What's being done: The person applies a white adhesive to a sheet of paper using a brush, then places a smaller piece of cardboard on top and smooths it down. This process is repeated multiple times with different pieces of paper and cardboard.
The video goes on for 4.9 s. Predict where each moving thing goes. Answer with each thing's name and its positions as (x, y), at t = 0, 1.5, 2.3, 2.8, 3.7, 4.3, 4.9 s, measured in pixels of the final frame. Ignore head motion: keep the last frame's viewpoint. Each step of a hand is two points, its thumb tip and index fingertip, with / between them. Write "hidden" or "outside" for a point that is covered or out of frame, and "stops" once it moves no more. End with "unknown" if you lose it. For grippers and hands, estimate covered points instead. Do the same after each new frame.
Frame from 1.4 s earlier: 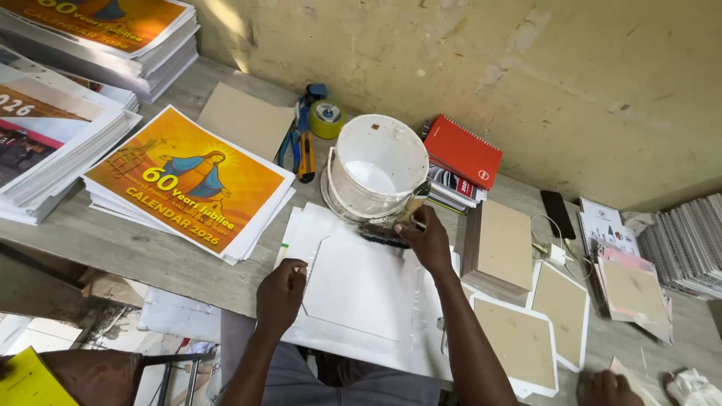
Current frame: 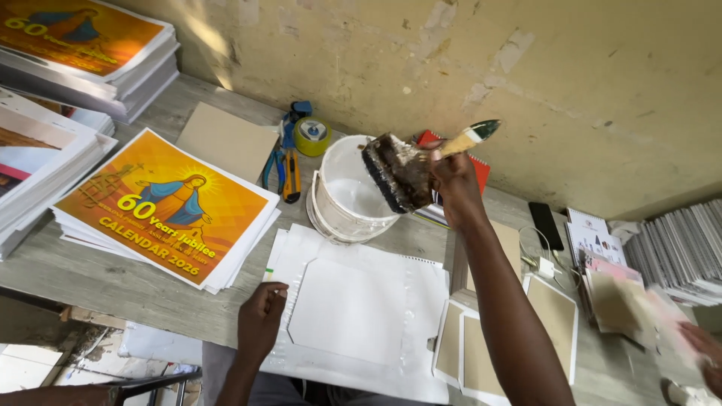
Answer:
wide glue brush with wooden handle: (417, 165) (404, 337) (301, 381) (328, 322) (398, 332) (332, 368) (394, 241)
left hand: (283, 294)/(289, 290) (294, 318)/(290, 315) (280, 307)/(285, 303) (272, 298)/(274, 291) (307, 295)/(299, 290) stops
right hand: (433, 153)/(427, 147) (402, 333)/(412, 349) (295, 390)/(288, 371) (327, 331)/(326, 322) (395, 328)/(399, 336) (338, 379)/(331, 355) (412, 239)/(422, 226)

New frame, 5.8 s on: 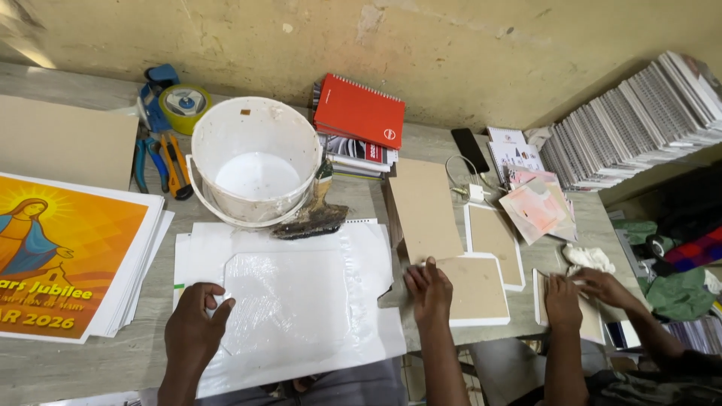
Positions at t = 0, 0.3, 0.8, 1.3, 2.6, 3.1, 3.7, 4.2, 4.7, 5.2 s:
brown cardboard rectangle: (425, 210) (423, 230) (292, 302) stops
left hand: (230, 303)/(222, 297) (229, 304)/(224, 294) (224, 309)/(232, 285) (225, 310)/(233, 285) (222, 310)/(228, 286) (224, 310)/(228, 285) (223, 313)/(229, 286) (224, 311)/(229, 286) (226, 311)/(233, 292) (292, 303)/(288, 283)
right hand: (430, 258)/(424, 261) (434, 281)/(446, 283) (345, 309)/(354, 294) (341, 310)/(345, 293) (339, 312)/(341, 294) (339, 312)/(340, 293) (338, 308)/(340, 291) (338, 312)/(339, 294) (341, 312)/(341, 296) (297, 327)/(307, 309)

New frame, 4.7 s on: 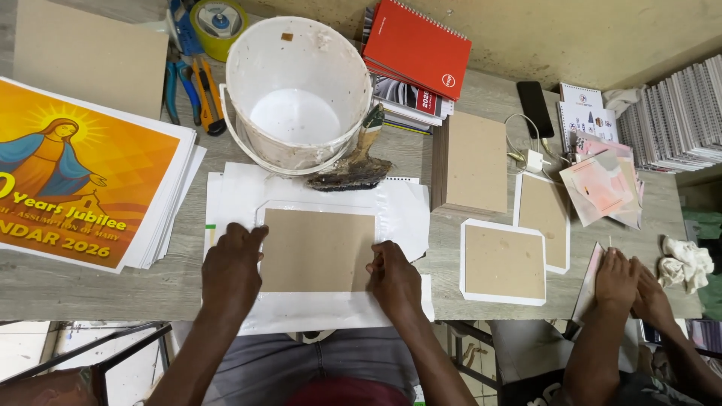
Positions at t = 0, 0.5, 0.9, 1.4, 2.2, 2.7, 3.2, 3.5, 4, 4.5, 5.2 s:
wide glue brush with wooden handle: (358, 162) (358, 162) (358, 162) (358, 162) (358, 162) (358, 162) (358, 162) (358, 162) (358, 162) (358, 162) (345, 187)
brown cardboard rectangle: (317, 250) (318, 250) (318, 250) (318, 250) (318, 250) (326, 251) (478, 257) (438, 278) (445, 296) (504, 276) (500, 277)
white cover sheet with cut corners and pink printed side: (317, 250) (317, 250) (317, 250) (317, 250) (317, 250) (327, 251) (479, 257) (439, 278) (446, 297) (504, 276) (500, 277)
left hand: (255, 254)/(264, 235) (321, 254)/(320, 233) (304, 264)/(307, 245) (294, 301)/(300, 272) (281, 326)/(293, 310) (284, 310)/(287, 300) (293, 289)/(291, 283) (393, 304)/(405, 298) (404, 308)/(402, 274) (367, 290)/(367, 266) (238, 264)/(230, 247)
right hand: (371, 269)/(373, 253) (326, 279)/(337, 263) (311, 298)/(309, 283) (297, 299)/(299, 285) (298, 291)/(293, 288) (311, 295)/(308, 290) (528, 281)/(526, 272) (509, 305)/(496, 289) (500, 312)/(510, 292) (551, 282)/(572, 275) (347, 198)/(351, 186)

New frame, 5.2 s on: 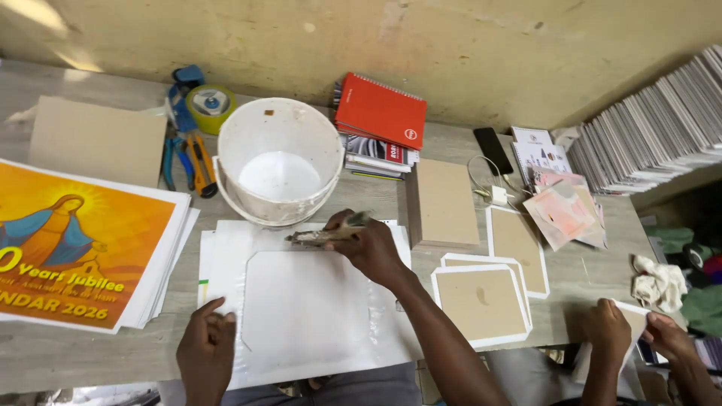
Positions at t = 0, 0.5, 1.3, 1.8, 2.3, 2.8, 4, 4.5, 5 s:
wide glue brush with wooden handle: (325, 235) (272, 241) (356, 311) (279, 362) (259, 369) (282, 328) (368, 338) (279, 389) (411, 298)
left hand: (229, 316)/(221, 301) (248, 323)/(237, 316) (248, 323)/(242, 320) (238, 322)/(245, 318) (258, 267)/(247, 266) (229, 285)/(225, 278) (247, 311)/(238, 304) (245, 312)/(236, 303) (253, 315)/(238, 306)
right hand: (327, 244)/(330, 233) (268, 254)/(268, 238) (364, 320)/(356, 306) (267, 374)/(262, 375) (249, 387)/(235, 393) (282, 345)/(282, 326) (364, 344)/(360, 343) (462, 330)/(460, 327) (406, 290)/(414, 285)

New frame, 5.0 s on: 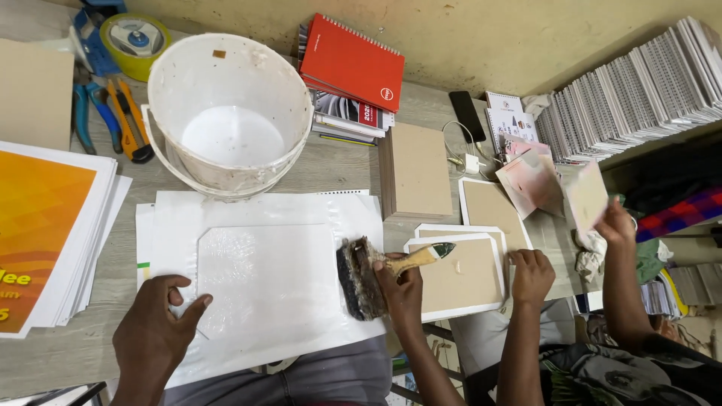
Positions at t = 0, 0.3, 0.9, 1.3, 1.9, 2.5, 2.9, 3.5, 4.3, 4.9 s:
wide glue brush with wooden handle: (381, 271) (392, 317) (321, 285) (237, 314) (355, 229) (377, 249) (293, 188) stops
brown cardboard rectangle: (421, 169) (421, 169) (421, 169) (421, 169) (421, 169) (421, 169) (421, 169) (421, 169) (426, 173) (442, 176)
left hand: (207, 299)/(188, 288) (206, 298)/(190, 290) (201, 298)/(191, 291) (153, 292)/(159, 274) (214, 289)/(189, 270) (206, 288)/(196, 266) (206, 291)/(191, 272) stops
right hand: (378, 265)/(385, 259) (384, 305)/(383, 293) (313, 303)/(303, 294) (229, 325)/(228, 308) (351, 229)/(359, 223) (369, 255)/(373, 241) (306, 187)/(318, 169) (401, 205)/(445, 183) (403, 220)/(448, 197) (444, 207)/(476, 171)

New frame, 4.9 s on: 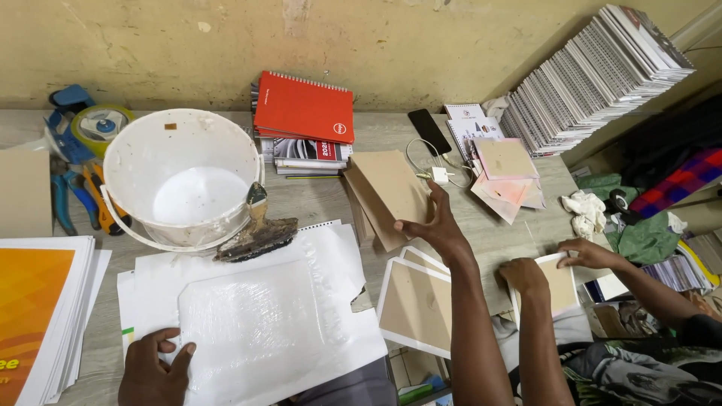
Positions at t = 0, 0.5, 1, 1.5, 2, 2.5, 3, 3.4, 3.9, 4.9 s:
brown cardboard rectangle: (397, 194) (434, 174) (473, 157) (388, 224) (317, 306) (254, 324) stops
left hand: (190, 347)/(179, 333) (190, 345)/(179, 333) (188, 344)/(174, 333) (188, 345)/(174, 335) (189, 349)/(182, 327) (184, 355)/(189, 323) stops
right hand: (398, 224)/(429, 183) (472, 199)/(454, 189) (481, 202)/(476, 175) (426, 250)/(436, 248) (368, 308)/(382, 285) (300, 317)/(314, 299) (309, 317)/(308, 295) stops

